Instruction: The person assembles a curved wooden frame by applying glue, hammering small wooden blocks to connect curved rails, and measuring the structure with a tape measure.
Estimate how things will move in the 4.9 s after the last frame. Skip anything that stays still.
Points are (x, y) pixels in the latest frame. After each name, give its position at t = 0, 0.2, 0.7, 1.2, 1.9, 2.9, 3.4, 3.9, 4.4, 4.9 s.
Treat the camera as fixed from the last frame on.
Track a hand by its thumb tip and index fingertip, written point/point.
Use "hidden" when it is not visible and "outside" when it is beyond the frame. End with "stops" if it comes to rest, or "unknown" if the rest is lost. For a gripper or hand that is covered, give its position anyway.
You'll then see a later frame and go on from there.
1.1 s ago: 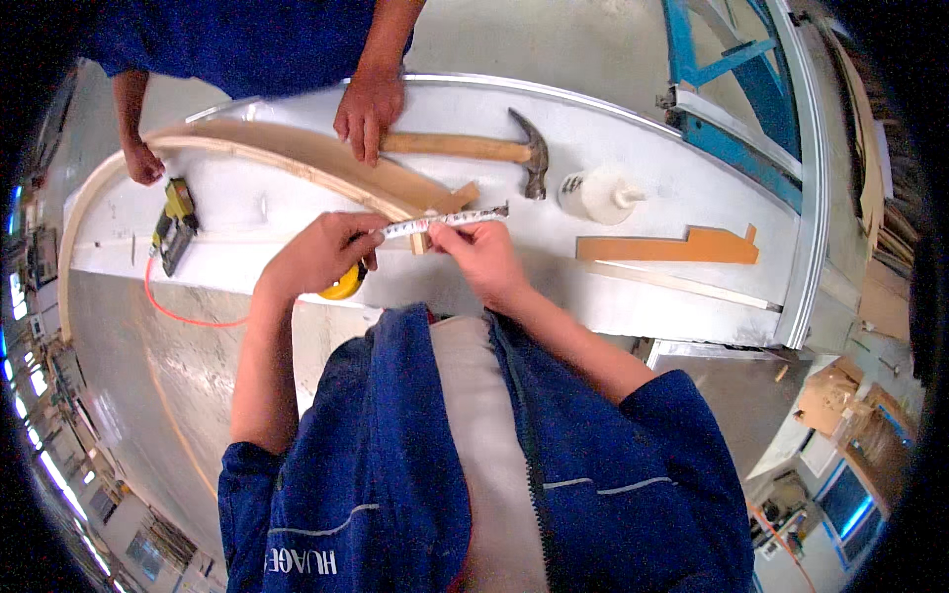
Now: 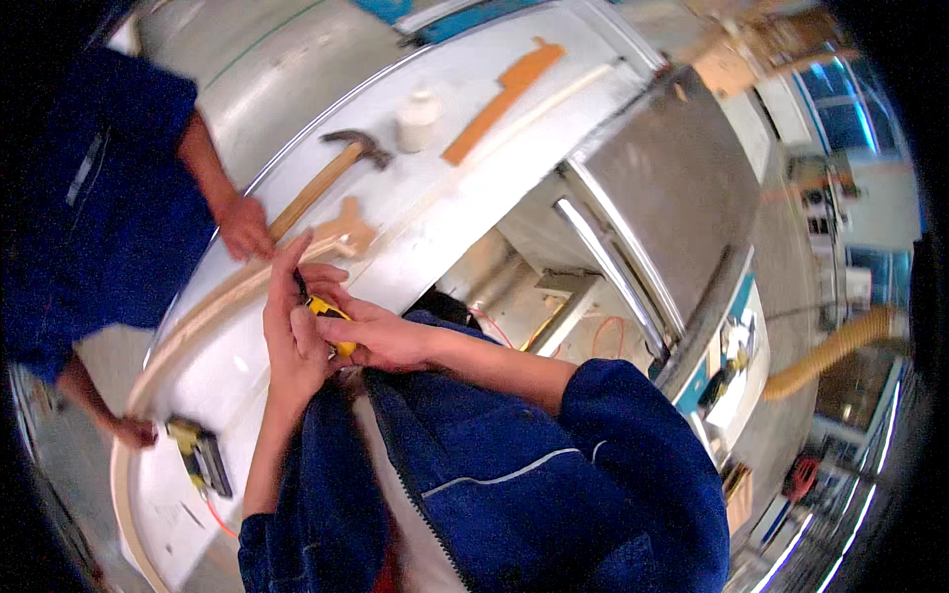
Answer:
yellow tape measure: (329, 322) (437, 256) (645, 210) stops
curved pale wooden rail: (160, 363) (160, 363) (160, 363) (164, 344) (164, 352) (181, 325) (182, 311) (174, 315) (173, 327) (161, 356)
long curved brown template: (222, 292) (222, 292) (222, 292) (222, 292) (222, 292) (226, 286) (227, 279) (222, 284) (219, 287) (203, 303)
left hand: (315, 300)/(306, 237) (330, 294)/(305, 229) (316, 289)/(297, 248) (324, 261)/(323, 243) (337, 256)/(341, 232) (332, 264)/(335, 239) (332, 264)/(330, 242) (331, 266)/(331, 244) (333, 266)/(333, 243) (286, 282)/(271, 257)
right hand: (321, 311)/(300, 296) (437, 242)/(419, 238) (630, 206)/(638, 200) (416, 238)/(413, 200) (366, 262)/(358, 239) (363, 270)/(349, 242) (377, 256)/(362, 212) (379, 245)/(334, 224) (379, 247)/(337, 224) (386, 240)/(349, 206)

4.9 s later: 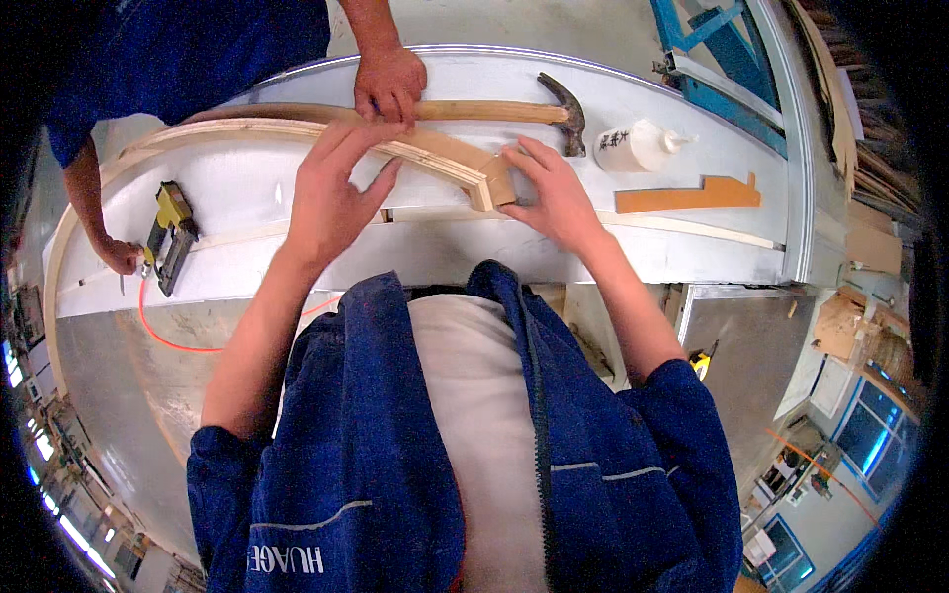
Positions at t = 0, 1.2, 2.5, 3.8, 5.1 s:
curved pale wooden rail: (208, 129) (214, 128) (148, 139) (203, 130) (197, 130)
long curved brown template: (297, 113) (320, 118) (240, 108) (295, 106) (293, 102)
left hand: (398, 167)/(408, 132) (456, 240)/(456, 204) (435, 159)/(434, 150) (376, 161)/(381, 133) (375, 160)/(382, 133)
right hand: (508, 209)/(507, 150) (488, 218)/(494, 187) (519, 203)/(526, 195) (490, 210)/(477, 150) (486, 213)/(473, 149)

